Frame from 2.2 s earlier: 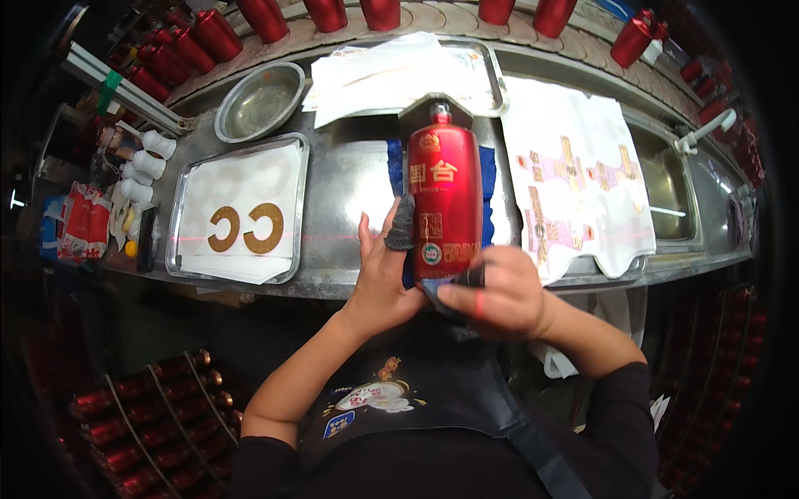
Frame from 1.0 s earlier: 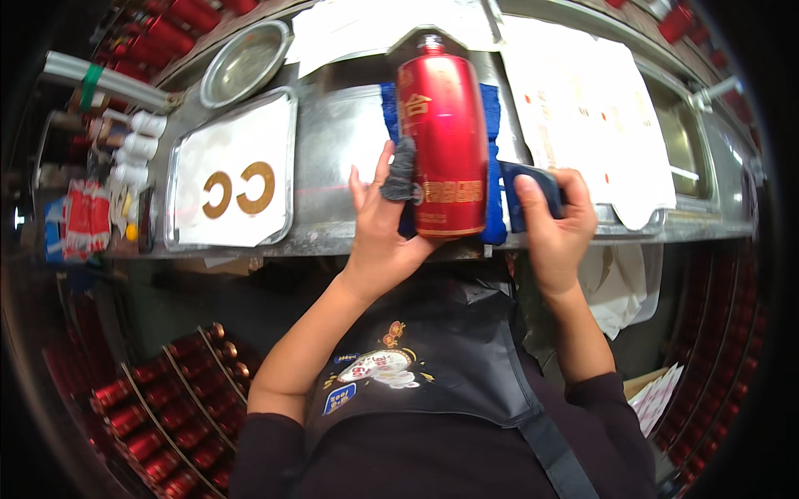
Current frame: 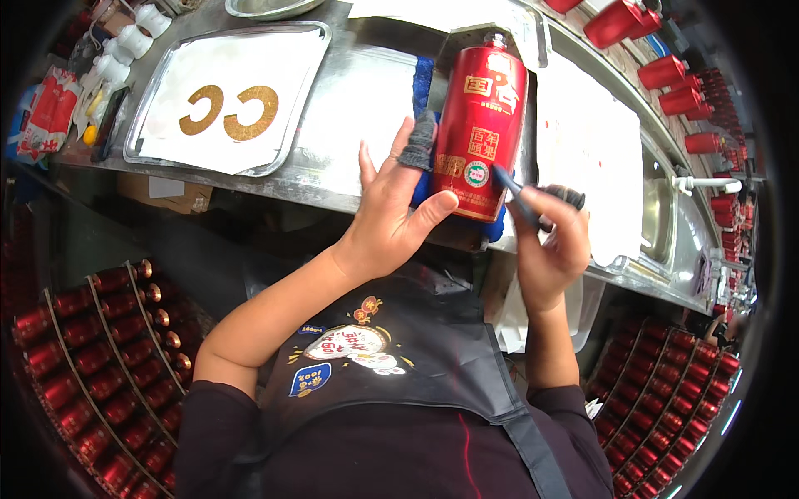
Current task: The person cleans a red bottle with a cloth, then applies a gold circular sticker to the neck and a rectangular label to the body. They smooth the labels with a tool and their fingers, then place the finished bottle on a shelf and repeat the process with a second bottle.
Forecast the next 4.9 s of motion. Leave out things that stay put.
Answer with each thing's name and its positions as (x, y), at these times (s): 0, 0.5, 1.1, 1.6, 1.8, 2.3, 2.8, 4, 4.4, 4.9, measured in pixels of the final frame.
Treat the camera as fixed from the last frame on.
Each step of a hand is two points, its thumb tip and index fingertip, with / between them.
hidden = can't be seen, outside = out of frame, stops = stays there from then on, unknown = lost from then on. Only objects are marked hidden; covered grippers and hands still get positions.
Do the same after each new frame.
red bottle with gold labels: (481, 131) (481, 129) (479, 131) (496, 126) (505, 139) (109, 365) (202, 370) hidden hidden hidden
blue scraper: (521, 200) (552, 93) (558, 121) (418, 128) (344, 141) (194, 190) (171, 129) (311, 232) (537, 248) (546, 213)
left hand: (460, 205)/(438, 133) (453, 202)/(455, 154) (455, 76)/(449, 85) (510, 31)/(476, 32) (514, 33)/(480, 24) (104, 364)/(94, 365) (197, 376)/(196, 380) (101, 251)/(101, 245) outside unknown
right hand: (513, 209)/(525, 195) (546, 77)/(550, 73) (553, 106)/(558, 111) (507, 214)/(540, 151) (480, 210)/(528, 146) (252, 220)/(162, 175) (197, 155)/(153, 111) (316, 265)/(297, 189) (528, 250)/(555, 207) (542, 216)/(558, 183)

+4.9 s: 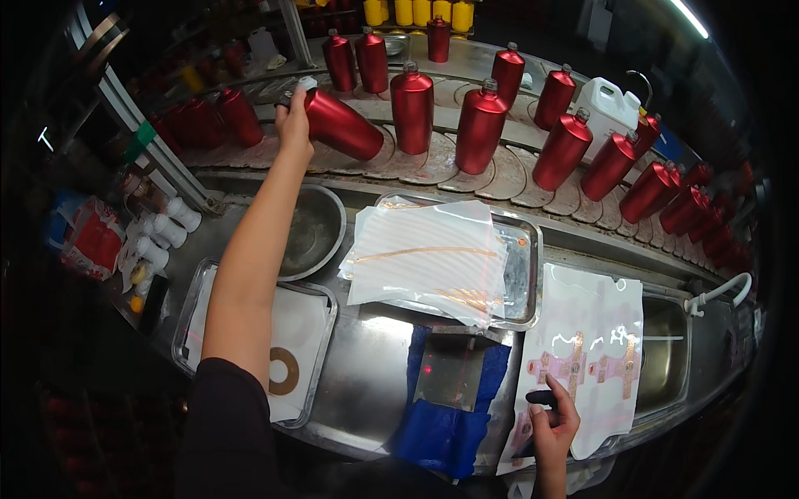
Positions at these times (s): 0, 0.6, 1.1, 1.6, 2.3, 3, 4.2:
blue scraper: (538, 405) (450, 413) hidden hidden hidden outside (452, 359)
plain red bottle: (340, 125) (301, 331) (366, 398) (376, 392) (365, 388) (344, 408) (344, 408)
gold C-shaped sticker: (232, 345) (232, 345) (232, 345) (242, 332) (210, 303) (272, 418) (382, 395)
left hand: (296, 85)/(302, 92) (225, 274)/(248, 271) (395, 387)/(396, 328) (222, 339)/(195, 319) (194, 301)/(181, 296) (249, 404)/(231, 367) (345, 393)/(314, 350)
right hand: (535, 410)/(547, 376) (437, 425)/(439, 380) (384, 413)/(397, 342) (392, 423)/(405, 360) (382, 423)/(403, 351) (310, 466)/(300, 440) (418, 376)/(440, 312)

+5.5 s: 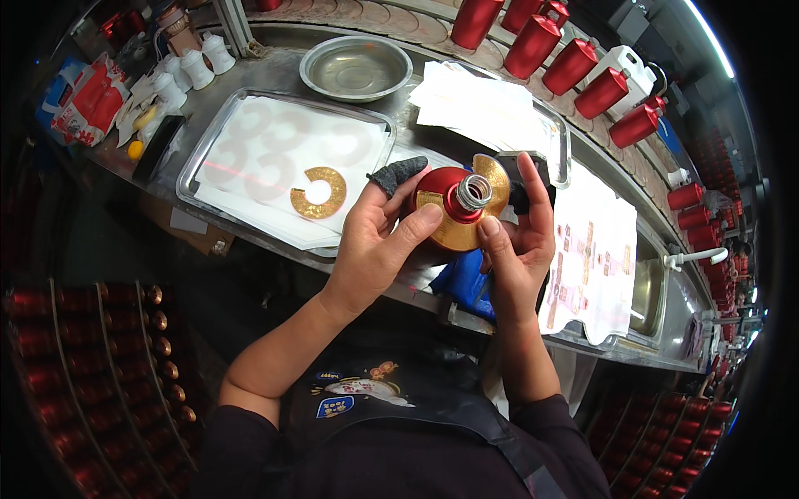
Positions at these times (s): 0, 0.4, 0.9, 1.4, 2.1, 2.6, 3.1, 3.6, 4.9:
gold C-shaped sticker: (464, 225) (462, 225) (461, 224) (461, 222) (471, 218) (469, 213) (466, 206) (461, 209) (440, 221)
left hand: (432, 210)/(425, 166) (438, 221)/(423, 169) (445, 225)/(426, 172) (454, 228)/(424, 185) (451, 206)/(428, 188) (450, 251)/(438, 205) (425, 199)/(423, 181) (438, 254)/(423, 221) (446, 265)/(434, 164)
right hand: (482, 221)/(518, 161) (484, 218)/(516, 158) (485, 218)/(516, 157) (480, 221)/(514, 157) (487, 209)/(515, 152) (480, 211)/(518, 148) (475, 209)/(516, 149) (480, 199)/(505, 148) (478, 204)/(500, 147)

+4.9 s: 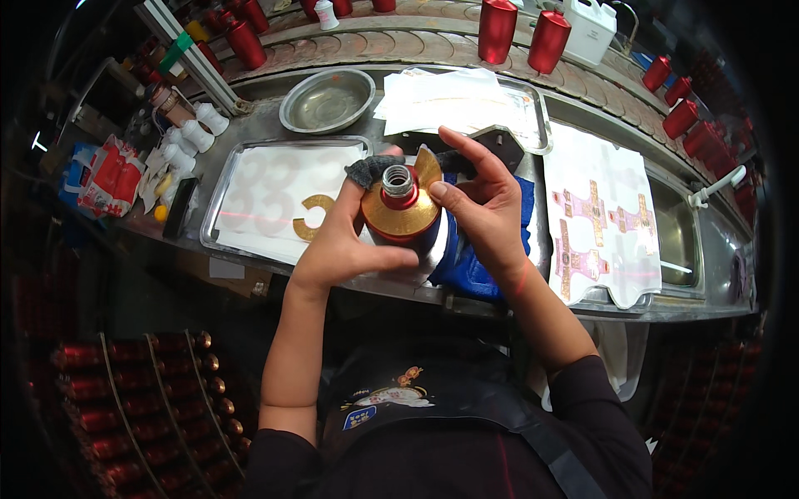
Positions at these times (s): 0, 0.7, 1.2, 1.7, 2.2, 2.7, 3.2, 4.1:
blue scraper: hidden hidden hidden hidden (475, 275) (459, 270) (464, 260) (481, 202)
plain red bottle: (401, 212) (402, 214) (407, 211) (410, 215) (412, 217) (410, 206) (410, 205) (416, 207)
gold C-shaped sticker: (404, 215) (410, 213) (414, 213) (418, 226) (421, 225) (419, 215) stops
left hand: (421, 254)/(390, 166) (412, 216)/(401, 163) (423, 206)/(405, 162) (419, 223)/(415, 172) (423, 222)/(421, 177) (419, 213)/(420, 165) (420, 212)/(419, 163) (412, 225)/(408, 172)
right hand: (433, 190)/(444, 132) (426, 206)/(441, 139) (435, 196)/(449, 136) (448, 197)/(444, 166) (445, 220)/(442, 190) (437, 212)/(442, 184) (453, 187)/(443, 181) (471, 183)/(483, 166)

